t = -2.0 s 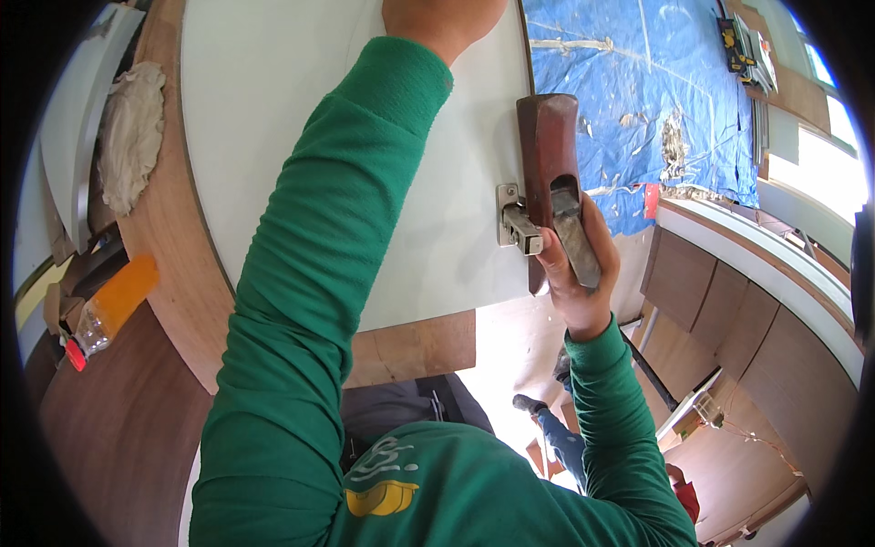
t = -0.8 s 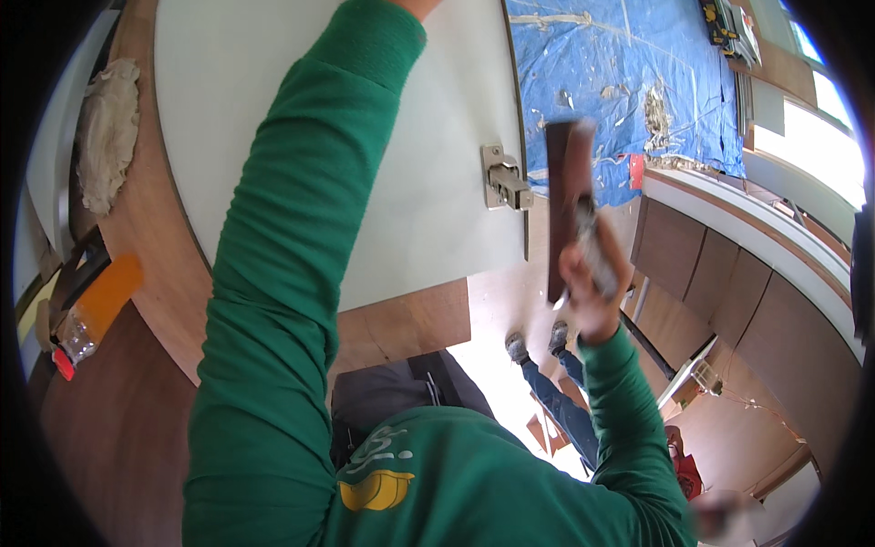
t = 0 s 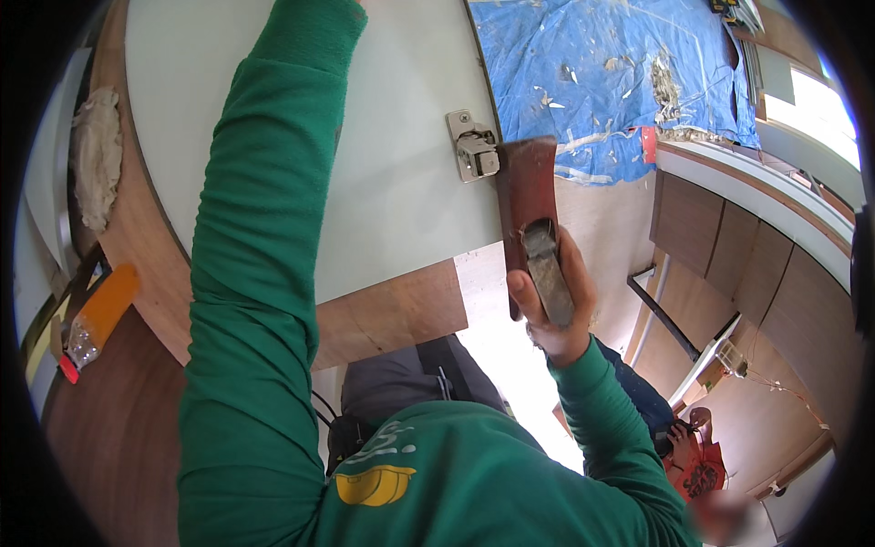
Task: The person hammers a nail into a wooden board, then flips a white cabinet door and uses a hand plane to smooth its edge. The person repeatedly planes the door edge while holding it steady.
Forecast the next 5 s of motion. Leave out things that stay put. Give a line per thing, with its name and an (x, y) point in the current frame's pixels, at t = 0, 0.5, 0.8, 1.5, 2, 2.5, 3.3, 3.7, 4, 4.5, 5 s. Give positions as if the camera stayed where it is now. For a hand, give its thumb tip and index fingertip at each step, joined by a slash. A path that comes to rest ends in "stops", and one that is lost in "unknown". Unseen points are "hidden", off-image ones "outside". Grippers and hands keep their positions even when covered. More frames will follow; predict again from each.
wooden hand plane: (532, 230) (525, 185) (522, 147) (497, 36) outside outside outside (568, 187) (531, 262) (530, 246) (527, 213)
right hand: (511, 279)/(546, 225) (506, 228)/(532, 179) (505, 191)/(527, 147) (486, 71)/(507, 53) outside outside outside (553, 234)/(579, 190) (506, 312)/(551, 253) (507, 292)/(544, 237) (504, 258)/(542, 200)

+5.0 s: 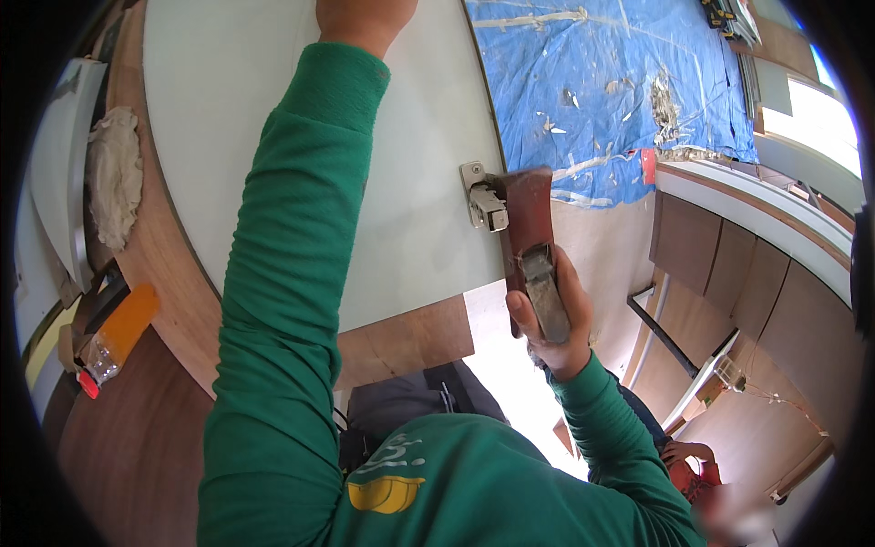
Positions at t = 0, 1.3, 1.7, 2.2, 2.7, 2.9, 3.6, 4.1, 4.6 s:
wooden hand plane: (530, 252) outside outside (575, 87) (537, 289) (539, 281) (538, 267) (528, 186) (516, 103)
right hand: (510, 293)/(544, 239) outside outside (577, 120)/(579, 100) (512, 333)/(550, 278) (515, 322)/(550, 271) (517, 304)/(548, 255) (513, 226)/(533, 180) (503, 147)/(521, 122)

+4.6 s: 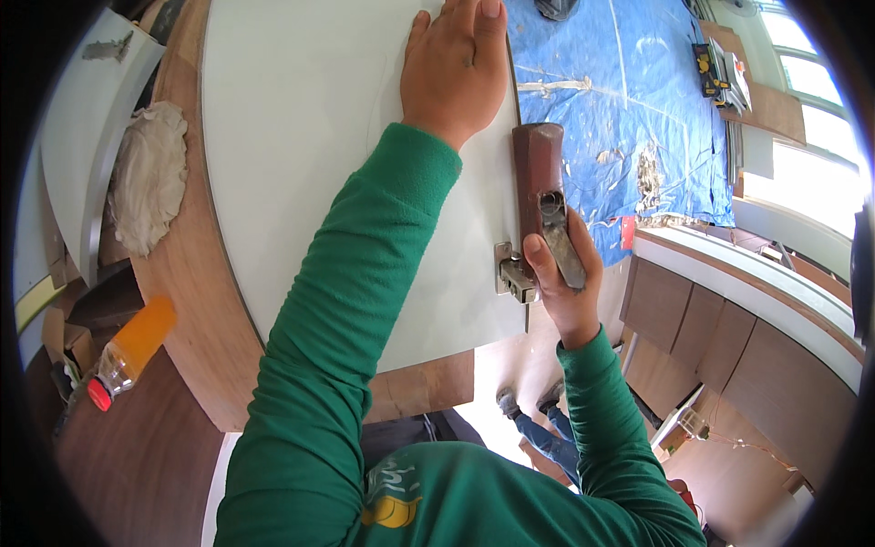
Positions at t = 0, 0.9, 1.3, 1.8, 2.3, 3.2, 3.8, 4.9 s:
wooden hand plane: (544, 202) outside outside (577, 162) (562, 183) (561, 147) (554, 145) (550, 141)
left hand: (495, 7)/outside (497, 14)/outside (498, 12)/outside (493, 8)/outside (497, 27)/(485, 11) (560, 57)/(583, 94) (550, 58)/(576, 74) (538, 53)/(570, 73)
right hand: (531, 239)/(543, 216) outside outside (607, 171)/(553, 155) (591, 196)/(541, 175) (603, 181)/(603, 160) (724, 165)/(713, 161) (601, 139)/(596, 137)

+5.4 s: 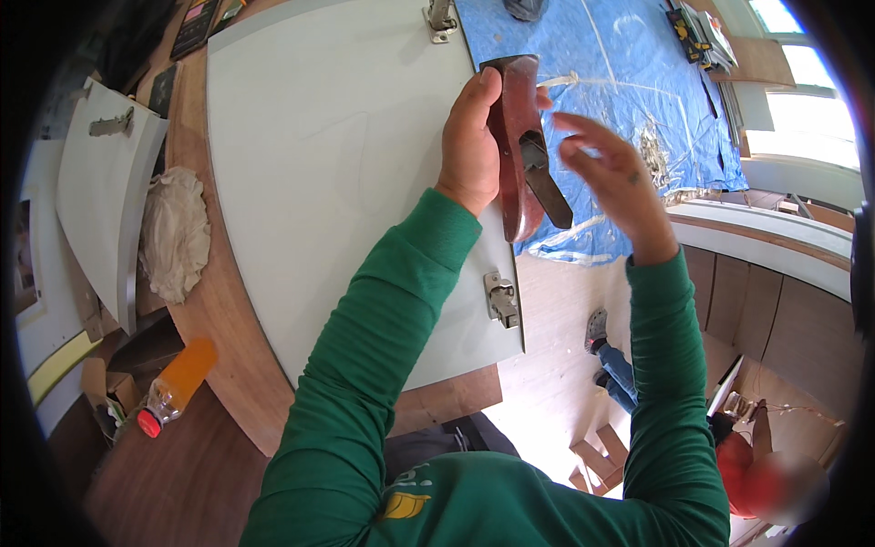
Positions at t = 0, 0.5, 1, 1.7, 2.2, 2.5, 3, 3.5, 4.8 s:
wooden hand plane: (522, 145) (516, 146) (512, 135) (561, 283) (533, 358) (535, 360) (539, 357) (539, 355) (517, 185)
left hand: (482, 66)/(528, 75) (469, 65)/(524, 74) (456, 63)/(510, 68) (454, 39)/(474, 32) (432, 34)/(456, 31) (444, 35)/(444, 26) (433, 47)/(430, 30) (439, 46)/(428, 26) (435, 36)/(429, 34)
right hand: (566, 146)/(562, 119) (681, 118)/(668, 133) (558, 221)/(550, 161) (537, 324)/(559, 296) (512, 398)/(548, 345) (510, 398)/(556, 339) (518, 393)/(559, 339) (520, 387)/(553, 332) (503, 221)/(534, 150)

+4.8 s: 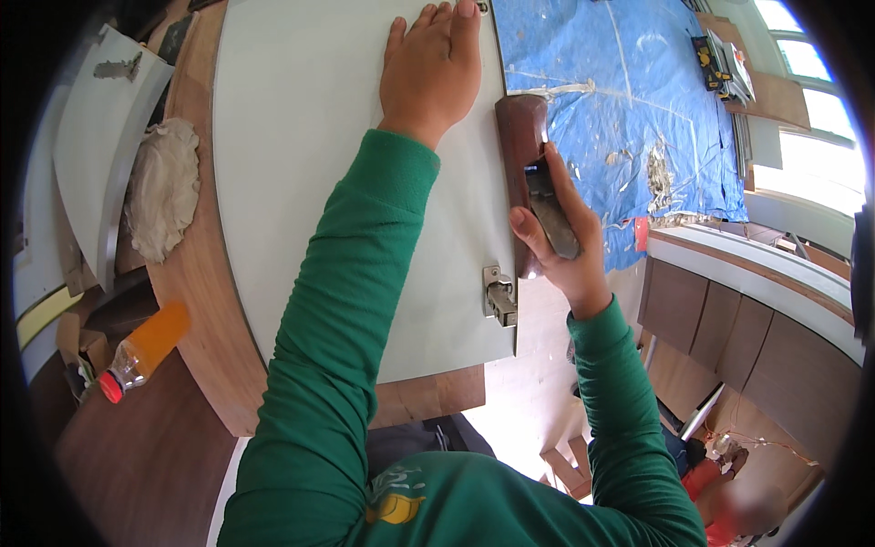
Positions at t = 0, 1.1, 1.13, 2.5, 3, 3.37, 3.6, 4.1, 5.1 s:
wooden hand plane: (530, 178) outside outside (529, 363) (531, 360) (532, 322) (534, 287) (533, 185) (563, 32)
left hand: (467, 12)/(458, 13) (465, 13)/(466, 15) (469, 13)/(468, 15) outside/(453, 8) outside outside outside/(459, 3) (466, 6)/(456, 12) (468, 11)/(473, 15)
right hand: (511, 213)/(552, 145) outside outside (502, 397)/(552, 342) (505, 393)/(553, 338) (508, 360)/(554, 299) (512, 324)/(556, 260) (514, 219)/(557, 160) (567, 30)/(563, 29)

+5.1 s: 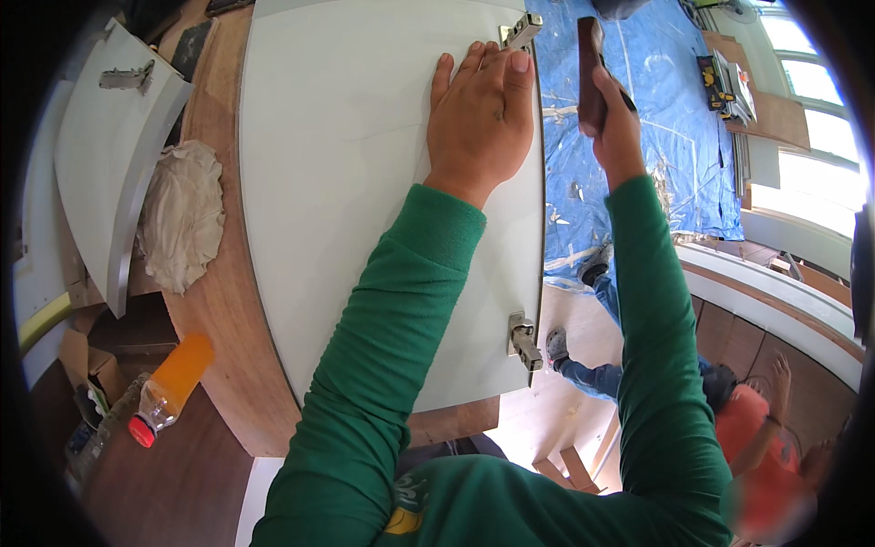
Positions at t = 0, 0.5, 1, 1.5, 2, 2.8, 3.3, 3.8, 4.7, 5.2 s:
wooden hand plane: (593, 75) (619, 262) (550, 386) (534, 394) (531, 391) (529, 388) (534, 398) (546, 373) (561, 386) (558, 379)
left hand: (522, 64)/(517, 59) (512, 50)/(497, 47) (505, 34)/(485, 38) (496, 38)/(477, 21) (512, 33)/(481, 28) (513, 43)/(484, 34) (523, 45)/(496, 40) (518, 48)/(495, 35) unknown
right hand: (599, 76)/(592, 70) (647, 285)/(602, 245) (536, 427)/(562, 367) (504, 433)/(555, 373) (513, 418)/(548, 378) (512, 417)/(531, 379) (515, 424)/(536, 390) (527, 399)/(553, 358) (570, 403)/(571, 356) (576, 380)/(559, 352)

